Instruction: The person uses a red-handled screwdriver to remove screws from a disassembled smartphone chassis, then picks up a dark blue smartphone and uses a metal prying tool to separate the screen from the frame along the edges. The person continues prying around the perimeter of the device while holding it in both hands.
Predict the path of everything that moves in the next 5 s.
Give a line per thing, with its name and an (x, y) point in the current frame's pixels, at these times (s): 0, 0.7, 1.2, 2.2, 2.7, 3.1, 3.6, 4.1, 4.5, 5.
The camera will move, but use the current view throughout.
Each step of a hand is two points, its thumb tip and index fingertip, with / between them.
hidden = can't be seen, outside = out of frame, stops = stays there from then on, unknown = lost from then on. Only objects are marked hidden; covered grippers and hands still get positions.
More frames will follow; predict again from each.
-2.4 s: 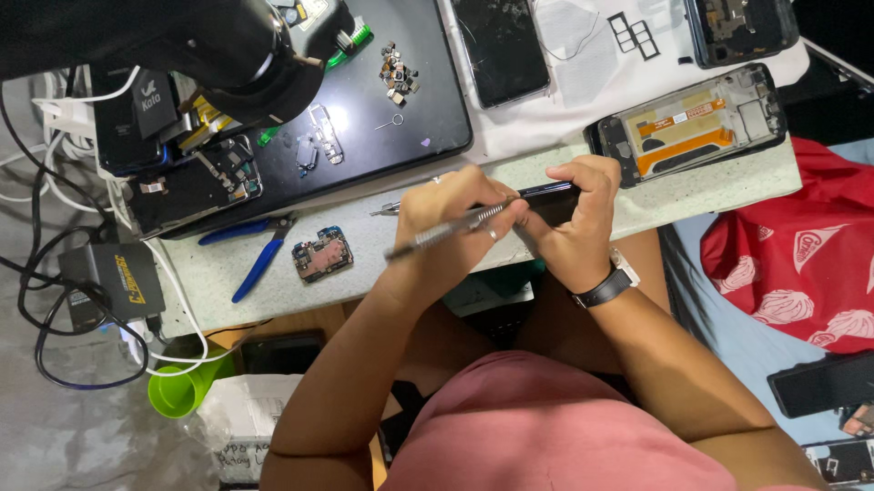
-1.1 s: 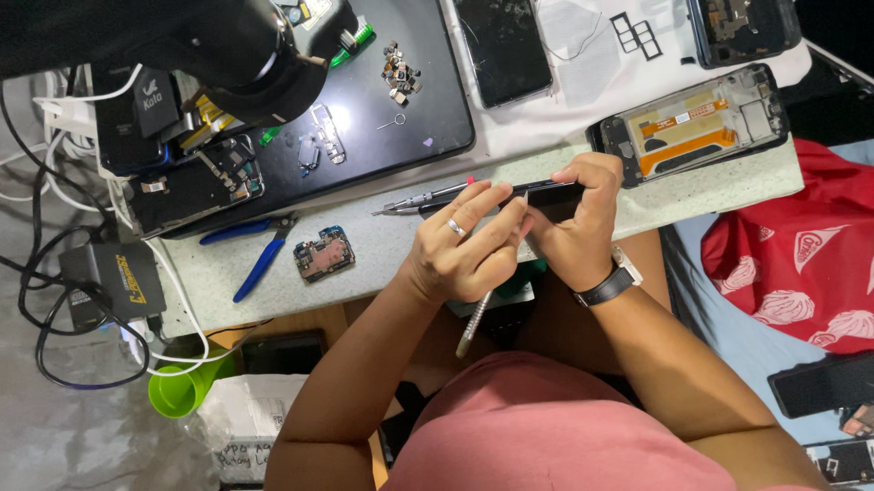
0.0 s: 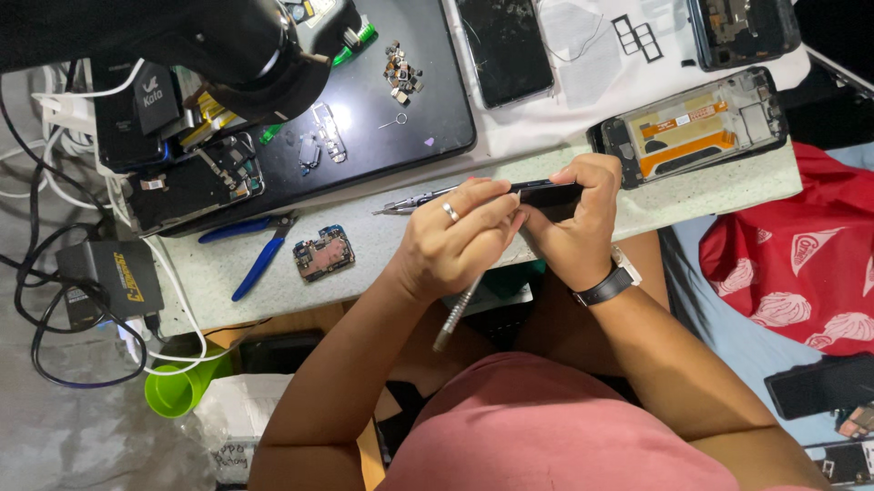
dark blue smartphone: (523, 199) (528, 200) (532, 197) (514, 193) (497, 199) (497, 201) (498, 201) (499, 193) stops
metal prying tool: (464, 296) (452, 238) (460, 163) (400, 217) (412, 276) (413, 277) (411, 277) (400, 172) (396, 162) (410, 212)
left hand: (520, 209)/(496, 225) (515, 210)/(492, 207) (522, 186)/(493, 173) (486, 199)/(458, 190) (476, 224)/(447, 230) (478, 224)/(446, 231) (477, 227)/(446, 234) (464, 176)/(439, 163) (464, 162)/(430, 149) (474, 184)/(444, 183)
right hand: (512, 202)/(562, 175) (507, 207)/(563, 178) (504, 211)/(566, 174) (499, 208)/(559, 168) (501, 207)/(558, 168) (501, 208)/(560, 169) (501, 208)/(560, 169) (505, 201)/(557, 157) (505, 199)/(543, 156) (504, 198)/(553, 160)

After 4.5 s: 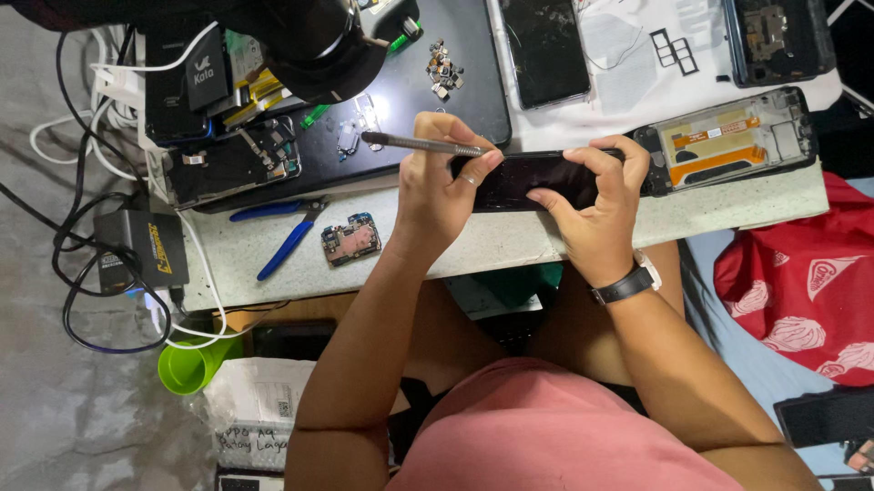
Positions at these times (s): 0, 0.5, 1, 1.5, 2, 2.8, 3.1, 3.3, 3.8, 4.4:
dark blue smartphone: (530, 181) (529, 182) (527, 183) (540, 182) (551, 183) (556, 185) (554, 184) (559, 187) (557, 187) (563, 191)
metal prying tool: (432, 146) (440, 195) (451, 197) (464, 213) (491, 241) (484, 210) (483, 143) (478, 208) (484, 249) (497, 212)
left hand: (497, 152)/(466, 136) (504, 174)/(477, 170) (511, 176)/(486, 170) (531, 188)/(507, 180) (541, 192)/(532, 196) (548, 186)/(521, 180) (545, 169)/(516, 151) (548, 188)/(519, 178) (540, 208)/(525, 208) (555, 191)/(537, 187)
right hand: (529, 195)/(573, 153) (529, 193)/(582, 158) (532, 195)/(585, 164) (534, 193)/(589, 162) (532, 196)/(588, 168) (535, 191)/(588, 170) (528, 202)/(587, 172) stops

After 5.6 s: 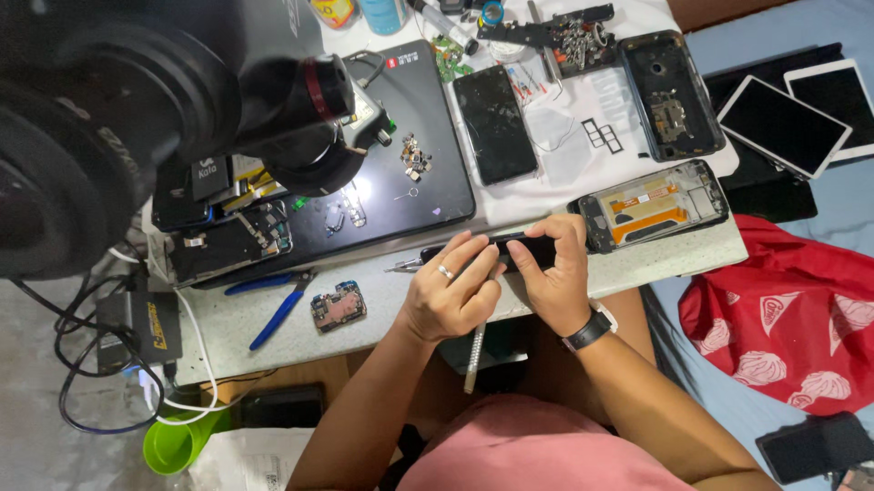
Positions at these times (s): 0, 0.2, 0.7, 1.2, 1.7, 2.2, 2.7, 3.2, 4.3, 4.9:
dark blue smartphone: (505, 252) (503, 253) (502, 253) (493, 251) (462, 238) (511, 249) stops
metal prying tool: (479, 338) (477, 339) (443, 270) (363, 281) (421, 279) (487, 317) (391, 292) (441, 312) (459, 333) (431, 326)
left hand: (505, 265)/(482, 283) (505, 260)/(483, 276) (490, 250)/(472, 250) (423, 245)/(400, 245) (471, 264)/(449, 263) (487, 297)/(493, 290) (449, 259)/(435, 252) (481, 270)/(476, 265) (483, 273)/(488, 265) (462, 277)/(463, 275)
right hand: (512, 244)/(534, 232) (512, 241)/(535, 231) (512, 242)/(536, 232) (524, 237)/(544, 231) (503, 283)/(505, 260) (514, 249)/(530, 221) (537, 229)/(557, 208) (532, 228)/(559, 211) stops

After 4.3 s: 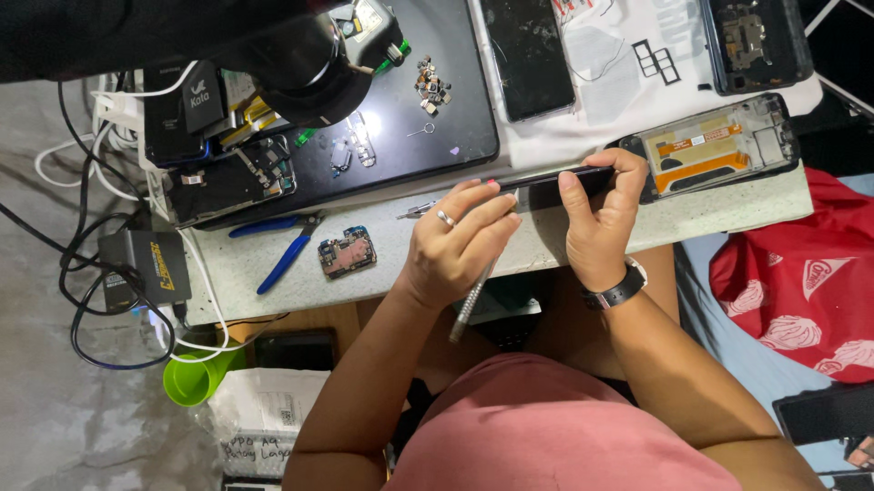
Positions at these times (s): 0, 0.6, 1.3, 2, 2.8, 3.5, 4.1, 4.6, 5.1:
dark blue smartphone: (535, 190) (537, 191) (531, 193) (535, 194) (539, 193) (539, 195) (539, 201) (538, 209) (545, 215)
metal prying tool: (477, 289) (446, 281) (418, 288) (418, 247) (414, 279) (410, 268) (364, 259) (417, 123) (431, 77)
left hand: (506, 224)/(513, 216) (482, 228)/(484, 225) (463, 233)/(461, 231) (478, 219)/(470, 216) (469, 238)/(464, 235) (469, 238)/(463, 234) (424, 218)/(414, 213) (407, 169)/(403, 138) (422, 133)/(424, 99)
right hand: (564, 176)/(594, 162) (567, 182)/(595, 161) (546, 181)/(592, 167) (547, 188)/(597, 170) (550, 190)/(600, 172) (551, 194)/(602, 175) (560, 197)/(606, 175) (565, 203)/(604, 183) (570, 208)/(612, 190)

